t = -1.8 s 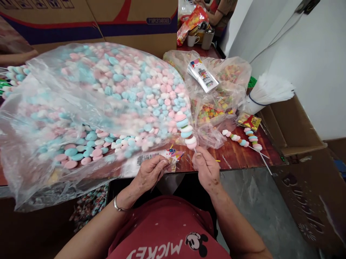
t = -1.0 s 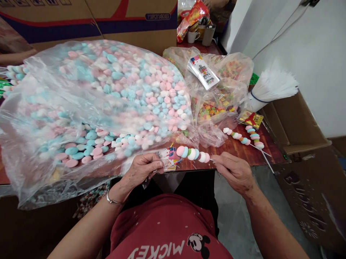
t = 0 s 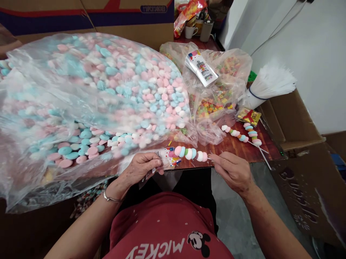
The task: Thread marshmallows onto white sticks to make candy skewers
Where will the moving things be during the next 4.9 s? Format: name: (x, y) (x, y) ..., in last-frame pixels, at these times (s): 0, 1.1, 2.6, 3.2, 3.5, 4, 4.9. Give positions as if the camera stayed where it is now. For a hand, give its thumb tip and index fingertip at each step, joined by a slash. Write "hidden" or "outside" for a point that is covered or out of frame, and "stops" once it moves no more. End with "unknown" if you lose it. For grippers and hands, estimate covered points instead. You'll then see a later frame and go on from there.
marshmallow skewer: (191, 154) (190, 165) (174, 152) (173, 149) (174, 149) (163, 155) (163, 150)
printed clear candy wrapper: (159, 163) (157, 169) (164, 129) (160, 129) (166, 131) (150, 131) (152, 134)
left hand: (163, 161)/(159, 169) (166, 167)/(160, 174) (176, 133)/(175, 129) (180, 134)/(175, 134) (172, 136)/(174, 134) (157, 125)/(163, 128) (164, 129)/(162, 127)
right hand: (216, 161)/(206, 157) (214, 168)/(205, 168) (187, 171)/(182, 176) (183, 169)/(177, 172) (185, 168)/(179, 173) (172, 177)/(169, 184) (174, 170)/(170, 178)

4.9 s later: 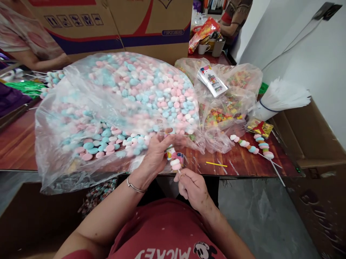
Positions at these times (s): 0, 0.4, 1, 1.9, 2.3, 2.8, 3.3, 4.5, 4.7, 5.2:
marshmallow skewer: (171, 153) (169, 154) (169, 150) (167, 152) (162, 147) (160, 143) (167, 139) hidden hidden hidden
printed clear candy wrapper: (163, 137) (158, 139) (162, 141) (163, 144) (159, 144) (159, 141) (163, 137) hidden hidden (180, 193)
left hand: (175, 133)/(172, 132) (163, 126)/(164, 133) (173, 144)/(174, 146) (163, 135)/(167, 136) (164, 130)/(162, 131) (174, 142)/(169, 147) (176, 146)/(180, 156) (186, 183)/(192, 177) (185, 190)/(184, 188) (177, 191)/(173, 201)
right hand: (181, 174)/(176, 182) (181, 173)/(177, 182) (178, 171)/(171, 177) (175, 173)/(170, 180) (178, 172)/(174, 178) (175, 175)/(174, 178) (177, 169)/(174, 171) (177, 183)/(177, 189) (181, 187)/(179, 189) (186, 192)/(188, 199)

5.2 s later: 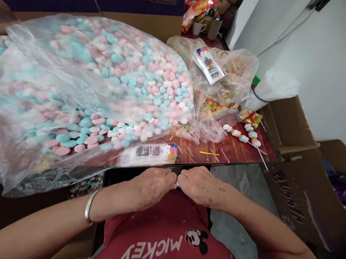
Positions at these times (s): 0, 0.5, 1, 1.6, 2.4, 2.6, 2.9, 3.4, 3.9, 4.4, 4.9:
marshmallow skewer: hidden (176, 177) (174, 173) (173, 176) (169, 177) stops
printed clear candy wrapper: (176, 183) (180, 176) (173, 174) (172, 177) (169, 179) stops
gold twist tie: (209, 153) (209, 153) (208, 151) (211, 151) (217, 155) stops
left hand: (173, 182)/(169, 191) (177, 178)/(181, 179) (185, 160)/(181, 167) (183, 164)/(178, 170) (180, 166)/(176, 172) stops
right hand: (182, 181)/(184, 188) (200, 169)/(201, 179) (218, 155)/(217, 159) (214, 157)/(213, 160) (210, 148)/(205, 149) (210, 149)/(205, 147) (211, 150)/(203, 144) (210, 149)/(204, 148) (210, 149)/(203, 146) (210, 149)/(207, 148) (210, 149)/(206, 149)

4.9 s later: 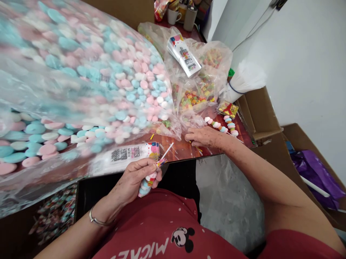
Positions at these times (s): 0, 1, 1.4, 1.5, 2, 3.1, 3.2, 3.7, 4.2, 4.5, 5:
marshmallow skewer: (149, 179) (150, 180) (147, 180) (148, 180) (149, 180) (150, 182) (151, 182) (149, 182) (147, 182) (156, 184) (160, 174)
printed clear candy wrapper: (149, 181) (150, 181) (147, 182) (147, 182) (149, 182) (150, 183) (150, 183) (149, 183) (147, 183) (155, 185) (159, 176)
gold twist tie: (198, 149) (198, 149) (196, 147) (197, 147) (196, 147) (196, 147) (196, 147) (197, 148) (196, 146) (193, 135) (160, 156)
left hand: (159, 166)/(157, 173) (161, 167)/(158, 173) (158, 167)/(156, 174) (159, 167)/(156, 174) (160, 167)/(157, 175) (161, 168)/(159, 176) (161, 168)/(159, 176) (160, 169)/(157, 175) (158, 168)/(156, 175) (165, 172)/(165, 177) (167, 158)/(164, 158)
right hand: (193, 143)/(190, 143) (193, 143)/(190, 142) (196, 147)/(197, 150) (197, 147)/(197, 148) (197, 144)/(193, 142) (197, 144)/(191, 142) (197, 144)/(191, 142) (196, 143)/(195, 141) (199, 138)/(199, 141) (200, 135)/(197, 133) (174, 156)/(170, 162)

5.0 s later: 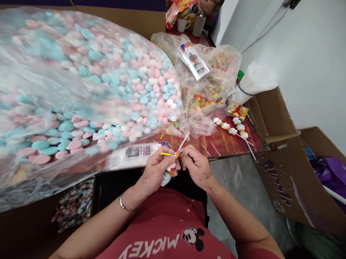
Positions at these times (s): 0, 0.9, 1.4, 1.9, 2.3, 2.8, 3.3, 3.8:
marshmallow skewer: (169, 171) (159, 189) (158, 188) (149, 162) (139, 136) hidden hidden hidden
printed clear candy wrapper: (169, 173) (158, 190) (157, 189) (148, 163) (139, 136) hidden hidden hidden
printed clear candy wrapper: (139, 151) (139, 151) (139, 151) (139, 151) (139, 151) (139, 151) (141, 150) (154, 158)
left hand: (177, 156)/(174, 157) (181, 192)/(176, 192) (179, 185)/(178, 183) (165, 132)/(177, 145) (137, 139)/(152, 152) unknown
right hand: (183, 155)/(179, 160) (176, 184)/(176, 183) (178, 176)/(179, 177) (183, 137)/(179, 143) (149, 154)/(145, 161) (159, 144)/(159, 145) (160, 143)/(159, 144) (174, 159)/(167, 158)

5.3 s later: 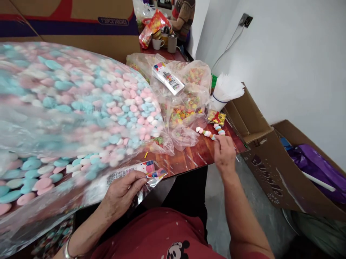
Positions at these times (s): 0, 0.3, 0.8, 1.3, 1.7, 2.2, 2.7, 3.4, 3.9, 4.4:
printed clear candy wrapper: (146, 183) (144, 185) (134, 181) (126, 186) (124, 194) (126, 202) (111, 164) (102, 156) (113, 156) (113, 157)
marshmallow skewer: (207, 133) (208, 133) (195, 147) (165, 162) (159, 172) (152, 177) (155, 172) (139, 168) (133, 169) (134, 167)
left hand: (145, 179)/(147, 184) (145, 179)/(148, 184) (133, 174)/(137, 181) (130, 178)/(129, 188) (135, 182)/(135, 190) (143, 189)/(148, 185) (144, 162)/(150, 153) (84, 150)/(108, 142) (117, 144)/(123, 146) (119, 145)/(122, 150)
right hand: (216, 141)/(211, 139) (221, 142)/(220, 144) (214, 150)/(210, 148) (188, 156)/(183, 157) (181, 161)/(177, 163) (172, 170)/(173, 172) (165, 180)/(168, 188) (154, 183)/(153, 190) (150, 186)/(147, 189) (150, 184)/(147, 186)

